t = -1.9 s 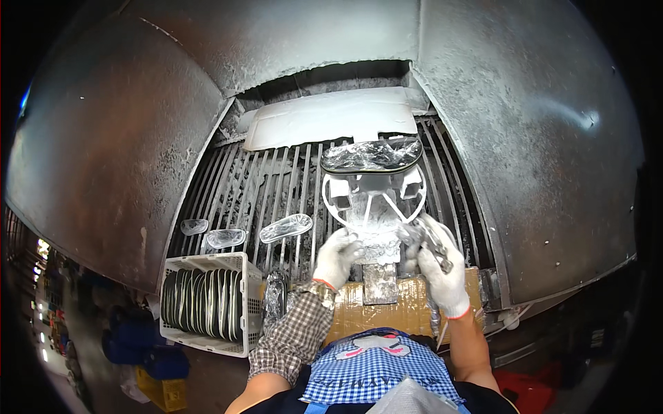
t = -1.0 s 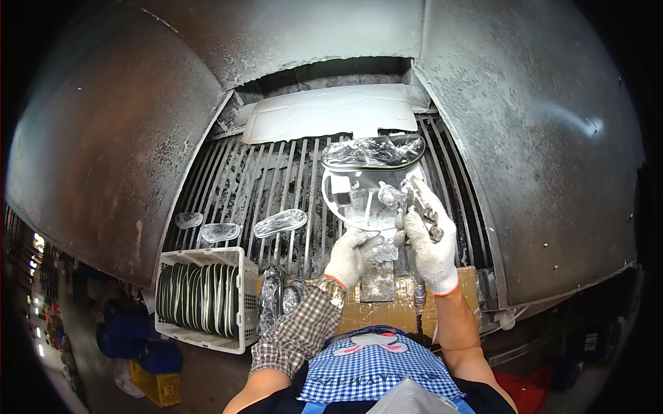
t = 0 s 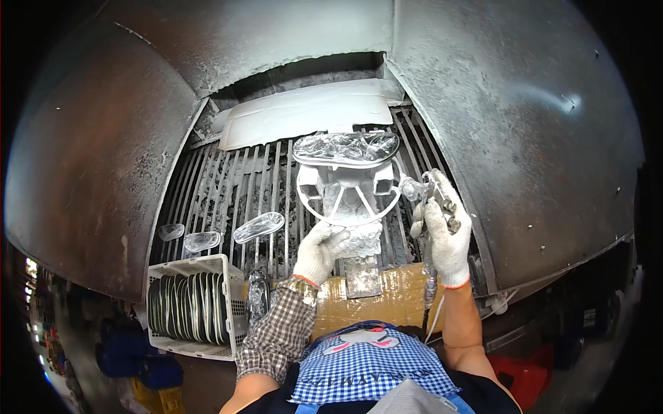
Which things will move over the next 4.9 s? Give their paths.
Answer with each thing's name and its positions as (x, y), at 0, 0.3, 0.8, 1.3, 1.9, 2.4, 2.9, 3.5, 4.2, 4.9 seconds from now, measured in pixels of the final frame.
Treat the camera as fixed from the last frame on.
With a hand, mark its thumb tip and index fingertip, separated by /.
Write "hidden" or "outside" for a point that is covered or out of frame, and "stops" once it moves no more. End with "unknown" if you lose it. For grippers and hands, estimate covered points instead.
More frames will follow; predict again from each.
metal spray gun: (432, 197) (445, 192) (455, 205) (455, 212) (430, 215) (427, 195) (433, 190) (425, 187) (407, 194) (443, 192)
white spoked turntable wheel: (349, 186) (351, 185) (355, 184) stops
left hand: (325, 230)/(334, 217) (315, 228)/(323, 218) (303, 223)/(311, 216) (325, 225)/(336, 218) (288, 214)/(300, 208) (279, 206)/(290, 202) (271, 192)/(282, 189) (301, 213)/(311, 215) (317, 226)/(330, 222) (298, 220)/(315, 215)
right hand: (428, 201)/(430, 176) (442, 196)/(445, 172) (456, 212)/(456, 184) (456, 218)/(455, 190) (425, 226)/(422, 196) (423, 204)/(425, 177) (428, 196)/(433, 169) (420, 190)/(423, 166) (400, 203)/(404, 174) (439, 198)/(445, 173)

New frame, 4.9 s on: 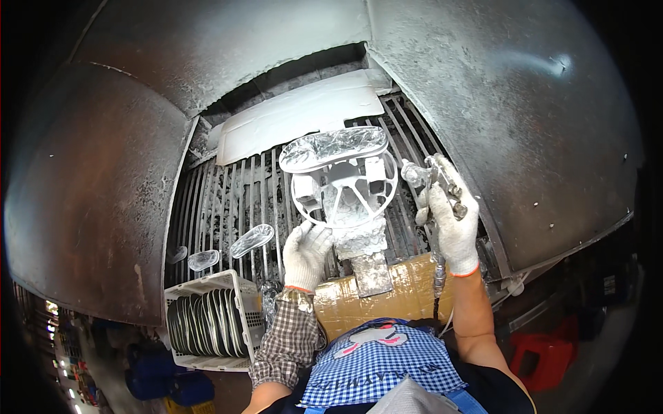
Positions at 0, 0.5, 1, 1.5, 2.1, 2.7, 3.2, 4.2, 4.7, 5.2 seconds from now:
metal spray gun: (434, 182) (447, 198) (446, 211) (424, 220) (412, 187) (434, 174) (413, 185) (442, 232) (441, 255) (435, 262)
film-wrapped shoe sole: (334, 148) (337, 149) (337, 151) (333, 153) (331, 154) (331, 151) (330, 150) (330, 149) (327, 149) (239, 215)
left hand: (296, 228)/(313, 220) (331, 231)/(343, 224) (309, 230)/(326, 220) (285, 224)/(298, 215) (303, 232)/(318, 221) (311, 232)/(326, 221) (300, 230)/(316, 219) (334, 203)/(342, 195) (343, 153)/(339, 147) (239, 222)/(238, 211)
right hand: (430, 190)/(434, 161) (445, 207)/(448, 180) (446, 218)/(446, 187) (422, 227)/(417, 196) (407, 196)/(406, 168) (430, 180)/(433, 153) (404, 199)/(409, 165) (444, 239)/(446, 212) (433, 270)/(438, 246) (428, 270)/(432, 254)

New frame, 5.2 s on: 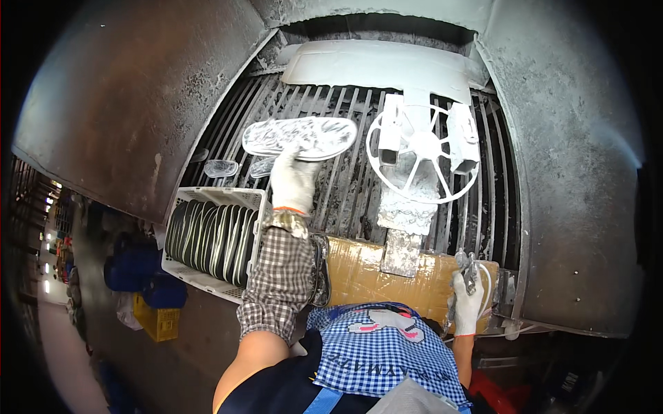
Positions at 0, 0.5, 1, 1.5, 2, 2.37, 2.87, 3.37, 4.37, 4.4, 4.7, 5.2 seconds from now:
metal spray gun: (466, 271) (469, 272) (465, 271) (460, 273) (458, 278) (457, 277) (448, 278) (421, 278) (425, 274) (424, 276) (426, 283) (456, 279)
film-wrapped shoe sole: (299, 138) (339, 198) (328, 173) stops
film-wrapped shoe sole: (291, 243) (291, 243) (290, 250) (289, 257) (294, 250) (358, 233) (406, 247) (442, 247) (443, 238) (444, 239) (453, 237) (457, 125)
left hand: (297, 144)/(298, 133) (338, 196)/(342, 191) (315, 192)/(318, 194) (312, 242)/(295, 215) (301, 241)/(286, 214) (323, 219)/(320, 222) (367, 245)/(374, 246) (398, 245)/(407, 246) (402, 244)/(411, 237) (402, 243)/(412, 236) (414, 240)/(415, 221) (386, 92)/(387, 83)
right hand: (458, 275)/(465, 262) (459, 275)/(464, 264) (457, 276)/(458, 269) (452, 277)/(456, 266) (449, 281)/(456, 267) (448, 280)/(456, 267) (438, 286)/(455, 261) (413, 292)/(432, 255) (415, 286)/(429, 248) (413, 288)/(427, 249) (418, 301)/(425, 264) (447, 282)/(459, 263)

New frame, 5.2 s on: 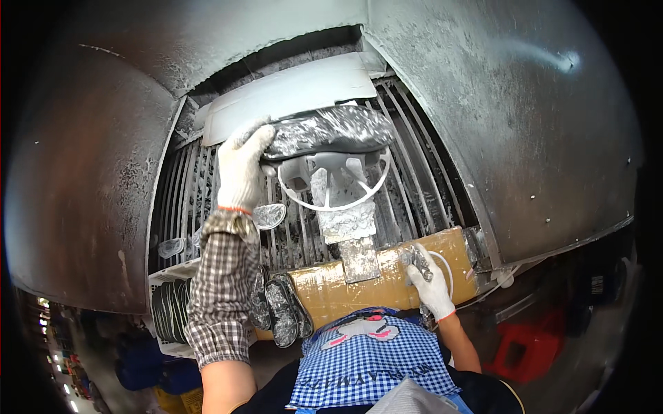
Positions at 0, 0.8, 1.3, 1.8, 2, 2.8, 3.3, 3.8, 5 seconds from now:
metal spray gun: (417, 262) (414, 261) (413, 260) (410, 221) (376, 209) (382, 170) (379, 176) (412, 159) (438, 163)
left hand: (268, 130)/(269, 120) (276, 125)/(274, 123) (276, 133)/(277, 132) (306, 212)/(312, 206) (314, 212)/(322, 198) (332, 206)/(341, 197) (330, 205)/(337, 196) (325, 206)/(337, 199) (293, 206)/(302, 202)
right hand: (409, 269)/(416, 245) (406, 269)/(411, 246) (407, 268)/(412, 245) (405, 231)/(403, 201) (365, 222)/(360, 181) (381, 184)/(380, 156) (381, 190)/(381, 161) (411, 166)/(413, 139) (437, 172)/(438, 143)

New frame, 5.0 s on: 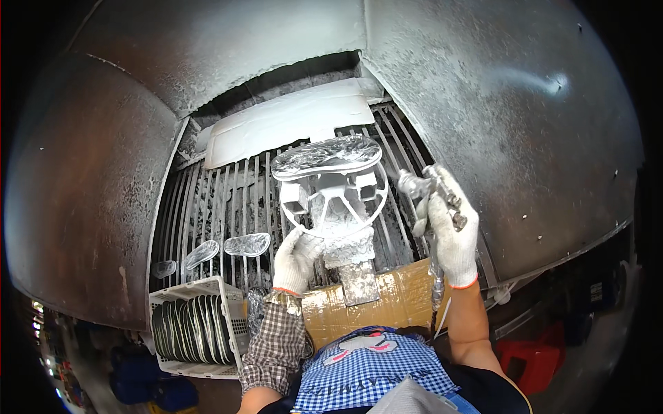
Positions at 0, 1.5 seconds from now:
metal spray gun: (432, 190) (428, 220)
right hand: (431, 200)/(432, 172) (428, 226)/(422, 195)

